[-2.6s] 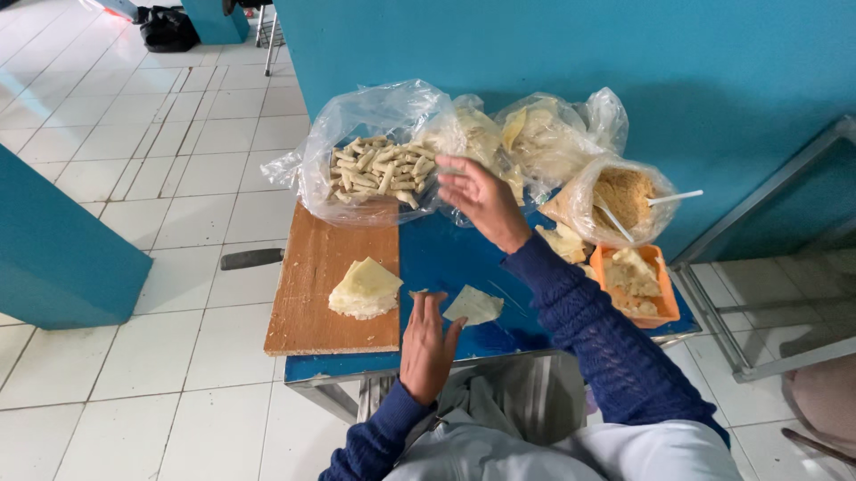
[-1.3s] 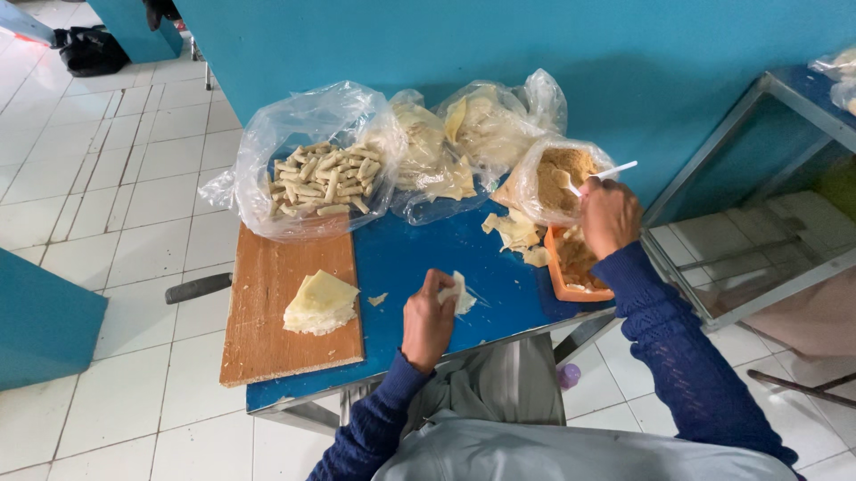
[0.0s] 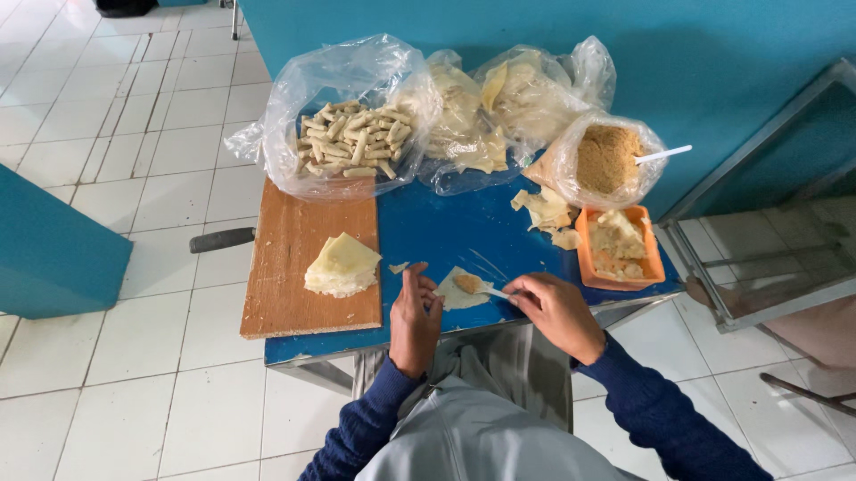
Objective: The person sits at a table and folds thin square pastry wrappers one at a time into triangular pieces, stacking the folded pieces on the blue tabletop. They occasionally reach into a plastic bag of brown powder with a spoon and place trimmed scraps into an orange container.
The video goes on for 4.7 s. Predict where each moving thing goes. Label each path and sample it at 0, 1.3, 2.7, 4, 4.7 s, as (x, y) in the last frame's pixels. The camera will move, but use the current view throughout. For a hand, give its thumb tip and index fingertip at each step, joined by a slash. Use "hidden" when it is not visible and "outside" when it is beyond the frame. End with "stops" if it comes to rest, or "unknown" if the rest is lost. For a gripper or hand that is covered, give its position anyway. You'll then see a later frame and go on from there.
white plastic spoon: (486, 289) hidden (607, 188) stops
pastry wrapper with filling: (461, 289) (469, 288) (460, 280) (459, 276) (457, 262)
left hand: (440, 298)/(425, 263) (456, 300)/(452, 282) (456, 289)/(455, 286) (453, 287)/(453, 274) (357, 265)/(334, 250)
right hand: (512, 298)/(511, 291) (584, 204)/(582, 187) (474, 280)/(475, 277) (482, 290)/(468, 274) (474, 270)/(458, 247)

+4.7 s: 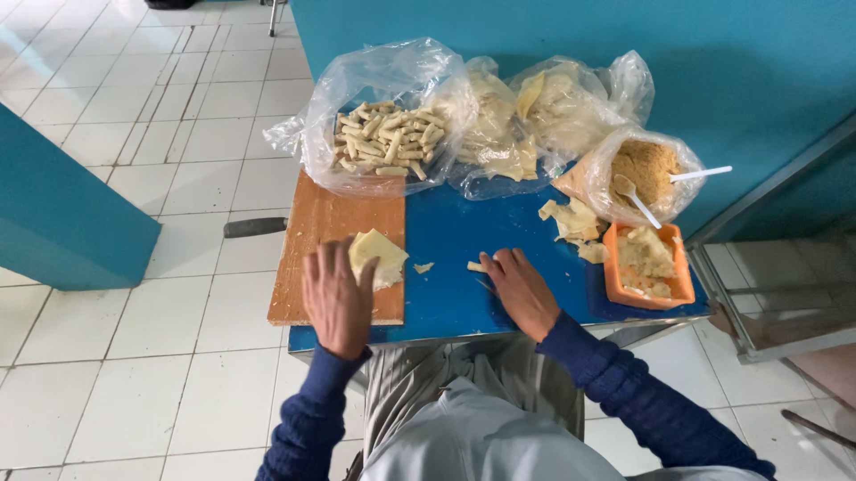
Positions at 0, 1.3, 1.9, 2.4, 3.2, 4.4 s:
bunch of pastry wrappers: (377, 255) (439, 249) (454, 255) (461, 259) (465, 262) (457, 257)
left hand: (380, 262)/(359, 246) (458, 259)/(443, 236) (474, 264)/(461, 246) (468, 263)/(468, 251) (466, 264)/(468, 251) (452, 260)/(454, 247)
right hand: (494, 277)/(480, 253) (463, 255)/(461, 245) (482, 258)/(478, 260) (488, 260)/(481, 259) (488, 265)/(485, 265) (492, 257)/(494, 240)

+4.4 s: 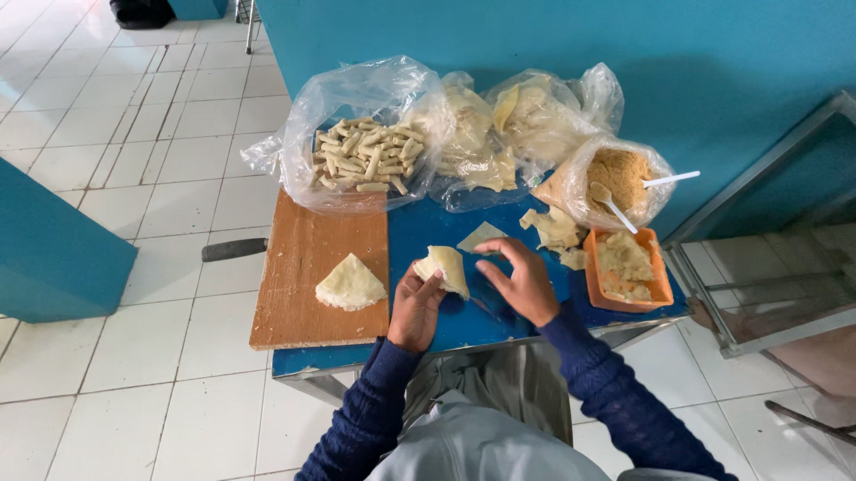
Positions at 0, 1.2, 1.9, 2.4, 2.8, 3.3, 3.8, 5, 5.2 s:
thin pastry wrapper: hidden hidden (468, 263) (504, 219) (488, 244) stops
thin pastry wrapper: hidden hidden hidden hidden hidden hidden hidden (508, 251) (514, 226)
left hand: (437, 272)/(439, 259) (464, 279)/(450, 263) (445, 275)/(438, 265) (430, 269)/(426, 261) (428, 269)/(425, 260) (435, 269)/(438, 263) stops
right hand: (477, 267)/(478, 251) (467, 271)/(463, 272) (487, 266)/(482, 265) (507, 227)/(507, 223) (487, 263)/(486, 254) (453, 279)/(461, 263) (528, 268)/(519, 246) (517, 230)/(514, 228) (515, 210)/(514, 209)

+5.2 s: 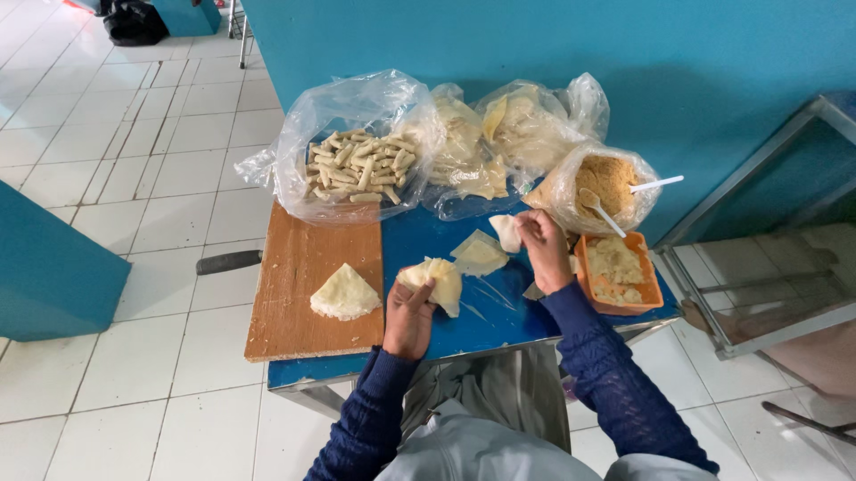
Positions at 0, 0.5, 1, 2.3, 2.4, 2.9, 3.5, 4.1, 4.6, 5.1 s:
thin pastry wrapper: (507, 232) (481, 256) (480, 254) (480, 254) (480, 254) hidden hidden hidden hidden hidden
thin pastry wrapper: hidden hidden hidden hidden (459, 284) (479, 262) stops
left hand: (428, 282)/(425, 269) (420, 278)/(421, 266) (457, 297)/(446, 271) (438, 282)/(437, 276) (436, 280)/(435, 277) (419, 285)/(422, 276) stops
right hand: (508, 217)/(506, 216) (485, 276)/(483, 269) (460, 280)/(459, 272) (460, 290)/(463, 278) (469, 283)/(467, 279) (497, 260)/(491, 251) (484, 285)/(479, 273) (487, 252)/(492, 250) (487, 253)/(493, 251) (495, 256)/(494, 251)

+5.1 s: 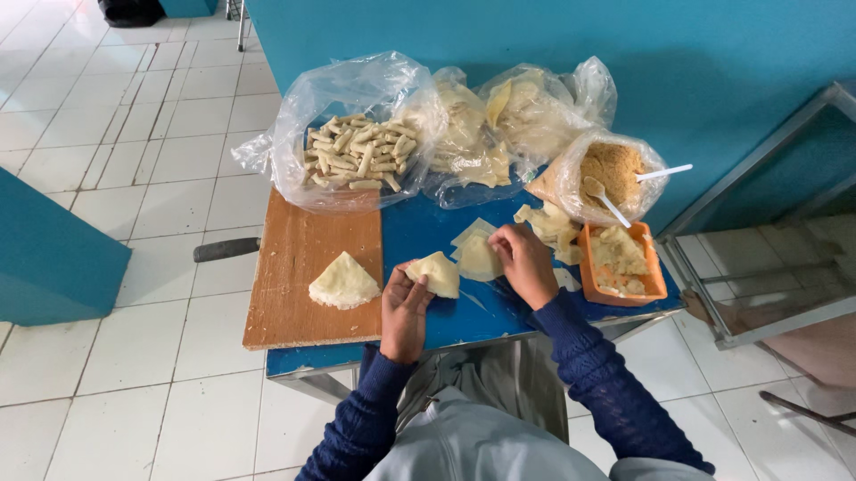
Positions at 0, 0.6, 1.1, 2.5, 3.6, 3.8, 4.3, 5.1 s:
bunch of pastry wrappers: (435, 274) (450, 270) (451, 275) (466, 287) (431, 283) (440, 282) (451, 289) (436, 289)
thin pastry wrapper: hidden hidden hidden (474, 279) (483, 260) (482, 259) hidden hidden
left hand: (424, 277)/(423, 265) (447, 279)/(446, 269) (441, 278)/(442, 279) (458, 284)/(459, 281) (410, 281)/(414, 277) (419, 281)/(422, 279) (429, 284)/(436, 285) (418, 289)/(419, 287)
right hand: (496, 244)/(495, 239) (461, 280)/(464, 272) (477, 274)/(472, 276) (488, 283)/(483, 285) (490, 289)/(481, 277) (484, 285)/(478, 270) (482, 275)/(479, 274) (491, 293)/(486, 275)

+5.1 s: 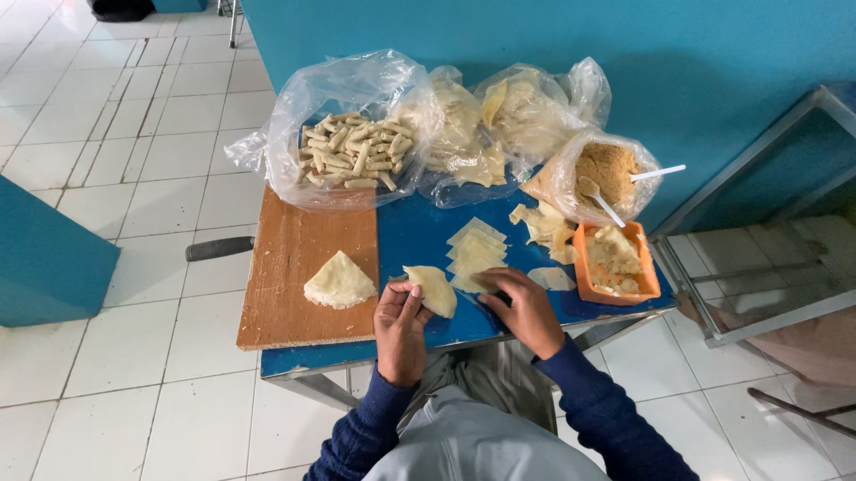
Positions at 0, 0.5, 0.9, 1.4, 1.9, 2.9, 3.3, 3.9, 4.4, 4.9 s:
bunch of pastry wrappers: (431, 289) (456, 284) (457, 287) (453, 295) (423, 284) (451, 297) (437, 295) (453, 298) (481, 311) (483, 306)
thin pastry wrapper: hidden hidden hidden (489, 289) (481, 276) (478, 266) hidden hidden hidden hidden
left hand: (413, 289)/(414, 287) (442, 289)/(451, 287) (450, 292)/(451, 291) (442, 296)/(439, 288) (413, 291)/(409, 276) (440, 298)/(438, 296) (428, 301)/(418, 286) (434, 298)/(434, 286) (470, 314)/(459, 294) (481, 331)/(481, 307)
right hand: (486, 293)/(481, 274) (463, 292)/(467, 282) (473, 295)/(468, 290) (507, 277)/(501, 275) (488, 298)/(479, 287) (492, 287)/(485, 289) (515, 277)/(510, 268) (485, 306)/(487, 286) (500, 304)/(508, 301) (524, 299)/(525, 282)

